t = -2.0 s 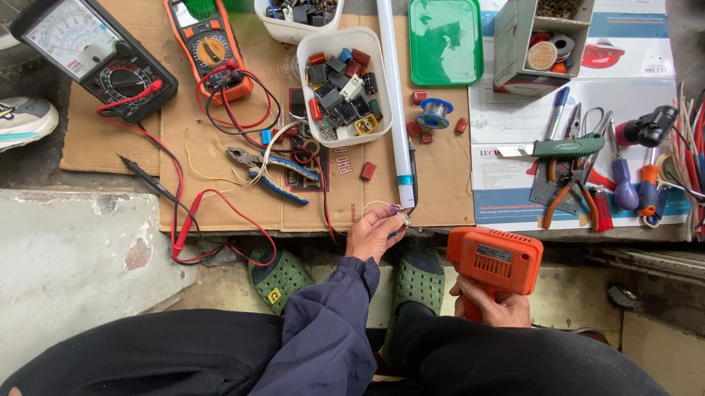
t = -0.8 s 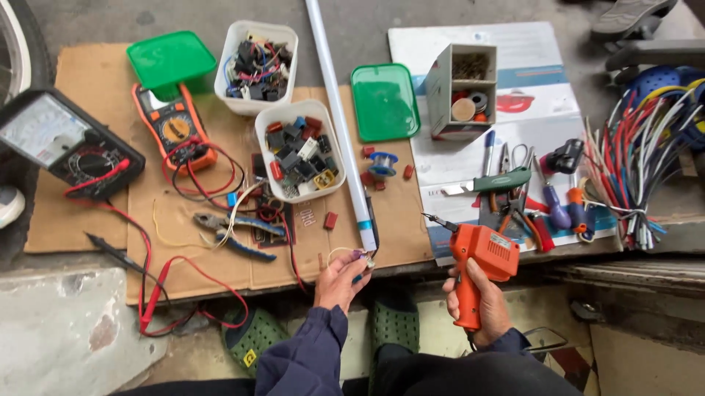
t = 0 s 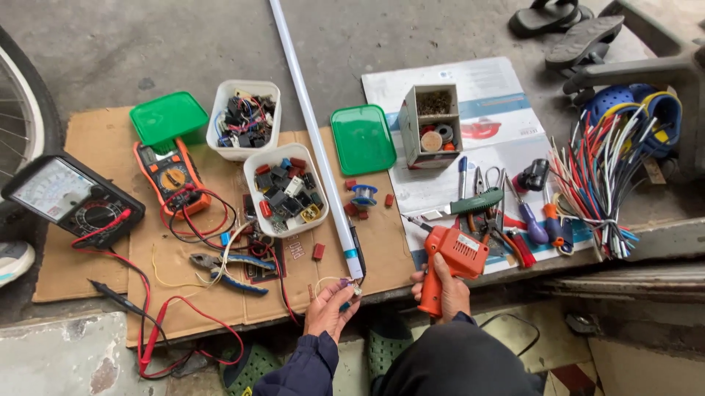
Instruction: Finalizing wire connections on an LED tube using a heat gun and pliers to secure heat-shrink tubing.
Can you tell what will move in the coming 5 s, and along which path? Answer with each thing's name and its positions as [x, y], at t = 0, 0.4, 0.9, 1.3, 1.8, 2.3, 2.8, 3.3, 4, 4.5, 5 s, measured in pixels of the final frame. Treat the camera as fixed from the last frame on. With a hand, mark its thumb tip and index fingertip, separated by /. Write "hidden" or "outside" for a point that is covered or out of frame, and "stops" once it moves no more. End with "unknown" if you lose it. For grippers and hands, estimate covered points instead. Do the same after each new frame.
blue LED tube end cap with wires: [348, 300] [353, 299] [348, 303] [351, 309] [357, 312] [357, 311] [349, 311] [369, 317] stops
left hand: [350, 288]/[348, 282] [356, 288]/[351, 284] [348, 285]/[349, 285] [346, 303]/[348, 293] [351, 319]/[345, 302] [357, 325]/[354, 319] [376, 334]/[375, 325] [358, 318]/[359, 312] [360, 316]/[357, 311] [353, 316]/[351, 309] [338, 303]/[337, 301]
right hand: [438, 257]/[425, 267] [543, 319]/[527, 318] [413, 300]/[404, 293] [375, 299]/[374, 295] [375, 304]/[370, 297] [373, 305]/[366, 299] [367, 313]/[356, 311] [398, 327]/[378, 332] [381, 323]/[378, 323] [386, 314]/[382, 317] [388, 322]/[385, 325]

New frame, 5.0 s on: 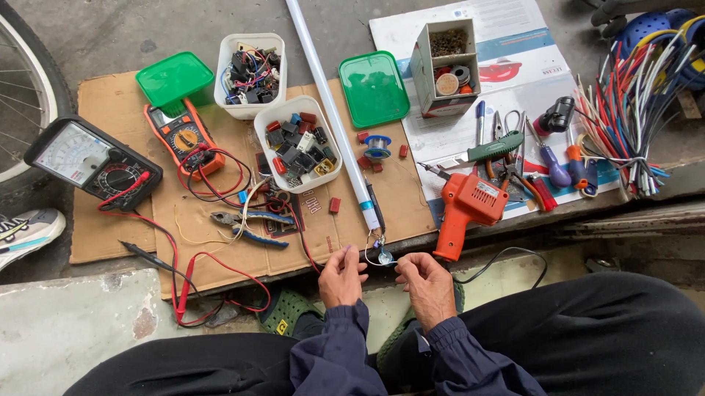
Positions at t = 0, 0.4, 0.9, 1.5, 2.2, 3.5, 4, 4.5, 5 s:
left hand: [353, 249]/[352, 248] [374, 242]/[373, 250] [377, 233]/[375, 244] [370, 235]/[375, 242] [379, 240]/[376, 246] [380, 239]/[375, 240] [380, 236]/[373, 237] [380, 234]/[372, 236] [380, 242]/[373, 242]
right hand: [402, 263]/[399, 266] [409, 274]/[405, 277] [401, 278]/[398, 282] [400, 267]/[396, 275] [403, 267]/[399, 275] [402, 261]/[399, 265] [392, 262]/[399, 256] [380, 254]/[384, 254] [380, 245]/[384, 250]

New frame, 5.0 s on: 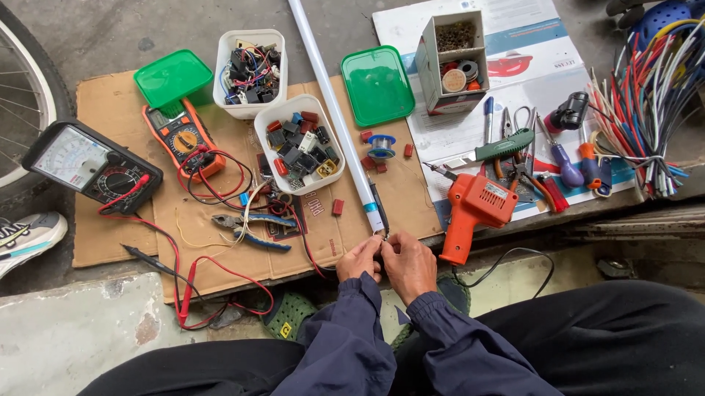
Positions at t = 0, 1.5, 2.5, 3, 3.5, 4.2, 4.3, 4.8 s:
left hand: [382, 242]/[375, 241] [374, 242]/[378, 225] [381, 231]/[374, 230] stops
right hand: [382, 246]/[386, 251] [393, 273]/[396, 280] [395, 250]/[396, 245] [384, 233]/[387, 228] [385, 240]/[389, 240] [385, 229]/[384, 232] stops

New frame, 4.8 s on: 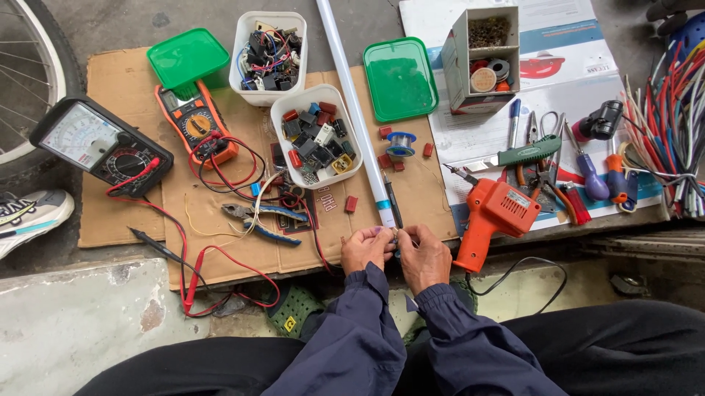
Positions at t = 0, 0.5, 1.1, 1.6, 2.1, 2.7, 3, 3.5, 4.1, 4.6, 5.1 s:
blue LED tube end cap with wires: [397, 252] [399, 254] [390, 248] [392, 250] [411, 307] [402, 260] [407, 268] [411, 269] [399, 241] [396, 249] [401, 250]
left hand: [393, 234]/[386, 232] [393, 232]/[384, 230] [385, 239]/[385, 237] [382, 239]/[391, 248] [347, 111]/[345, 135] [322, 227]/[329, 215] [317, 380]/[334, 360] [380, 356]/[387, 349] [372, 223]/[374, 215] [390, 233]/[395, 227] [394, 230]/[392, 229]
right hand: [403, 233]/[403, 235] [404, 237]/[404, 231] [401, 228]/[395, 225] [409, 234]/[403, 228] outside/[534, 69] [397, 258]/[408, 249] [423, 258]/[420, 248] [420, 264]/[417, 256] [392, 243]/[399, 247] [403, 230]/[401, 234] [405, 228]/[405, 241]

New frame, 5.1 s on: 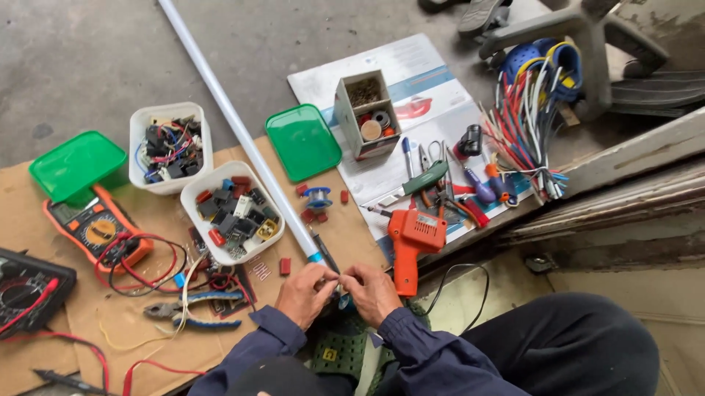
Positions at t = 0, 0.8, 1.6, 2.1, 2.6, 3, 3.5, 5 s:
orange-handled needle-nose pliers: [449, 204] [449, 204] [448, 198] [428, 255] [369, 290] [366, 288] [365, 288] [375, 285]
right hand: [343, 277]/[346, 289] [534, 203]/[526, 217] [445, 200]/[450, 198] [443, 236]/[404, 239] [361, 297]/[377, 305] [361, 297]/[370, 295] [357, 295]/[367, 294] [359, 290]/[371, 296]

